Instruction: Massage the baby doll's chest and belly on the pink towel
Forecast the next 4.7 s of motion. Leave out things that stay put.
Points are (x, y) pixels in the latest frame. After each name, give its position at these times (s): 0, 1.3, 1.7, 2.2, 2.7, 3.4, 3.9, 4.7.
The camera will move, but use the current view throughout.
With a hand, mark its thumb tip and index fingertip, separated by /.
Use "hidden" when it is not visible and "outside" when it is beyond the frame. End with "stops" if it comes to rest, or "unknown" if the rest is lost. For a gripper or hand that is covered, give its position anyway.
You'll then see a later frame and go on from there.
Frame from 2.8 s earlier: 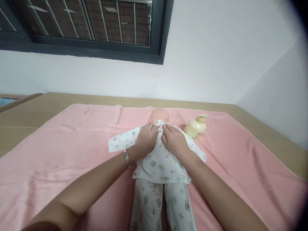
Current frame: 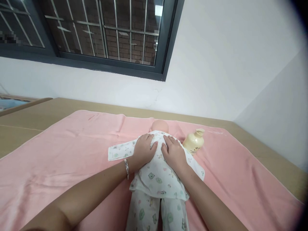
left hand: (156, 142)/(155, 137) (156, 142)/(160, 138) (155, 142)/(157, 136) (156, 143)/(158, 143) (155, 142)/(156, 136) (155, 142)/(156, 138) (155, 142)/(157, 138) (155, 142)/(155, 136)

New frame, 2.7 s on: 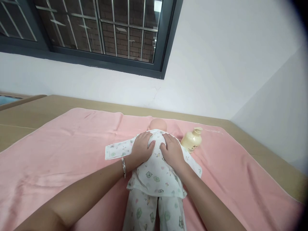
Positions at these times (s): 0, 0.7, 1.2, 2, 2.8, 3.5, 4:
baby doll in white printed pajamas: (156, 171) (156, 171) (156, 170) (156, 170) (153, 165) stops
left hand: (153, 141)/(154, 134) (153, 141)/(154, 136) (153, 141)/(155, 136) (153, 141)/(153, 134) (153, 140)/(156, 134) (180, 123)/(188, 128) (177, 130)/(188, 138)
right hand: (164, 143)/(161, 135) (164, 143)/(163, 136) (163, 142)/(161, 135) (159, 144)/(159, 133) (161, 160)/(161, 153) (196, 133)/(192, 123) (197, 129)/(191, 129)

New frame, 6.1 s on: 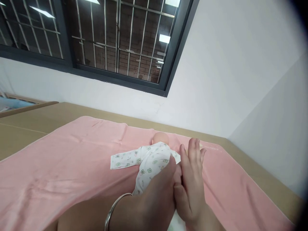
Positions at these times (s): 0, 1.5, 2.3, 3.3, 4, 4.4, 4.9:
baby doll in white printed pajamas: (153, 178) (153, 178) (158, 182) stops
right hand: (176, 181)/(183, 148) (154, 180)/(148, 157) (164, 152)/(169, 147) (159, 157)/(157, 147) (157, 160)/(158, 149) (162, 154)/(159, 147) (159, 157)/(157, 146)

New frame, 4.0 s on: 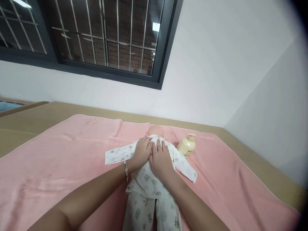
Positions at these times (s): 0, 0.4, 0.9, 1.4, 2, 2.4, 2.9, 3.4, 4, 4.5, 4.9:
left hand: (151, 141)/(153, 140) (154, 143)/(157, 142) (152, 140)/(155, 142) (152, 144)/(155, 141) (154, 145)/(155, 142) stops
right hand: (151, 154)/(152, 142) (156, 147)/(153, 141) (153, 150)/(151, 140) (159, 145)/(160, 143) (159, 145)/(160, 140) (159, 145)/(157, 140) (160, 146)/(160, 144) (160, 148)/(159, 141) (160, 148)/(159, 141) (160, 147)/(159, 139) (159, 147)/(159, 143)

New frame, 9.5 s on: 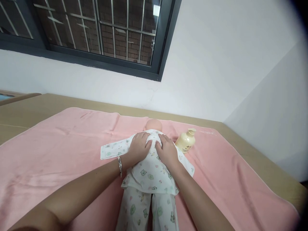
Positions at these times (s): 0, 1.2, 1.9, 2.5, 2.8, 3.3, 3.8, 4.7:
left hand: (150, 140)/(152, 137) (149, 140)/(149, 136) (150, 141)/(152, 140) (150, 140)/(152, 140) (150, 140)/(152, 136) (150, 141)/(153, 140) (150, 140)/(151, 139) (148, 139)/(148, 131)

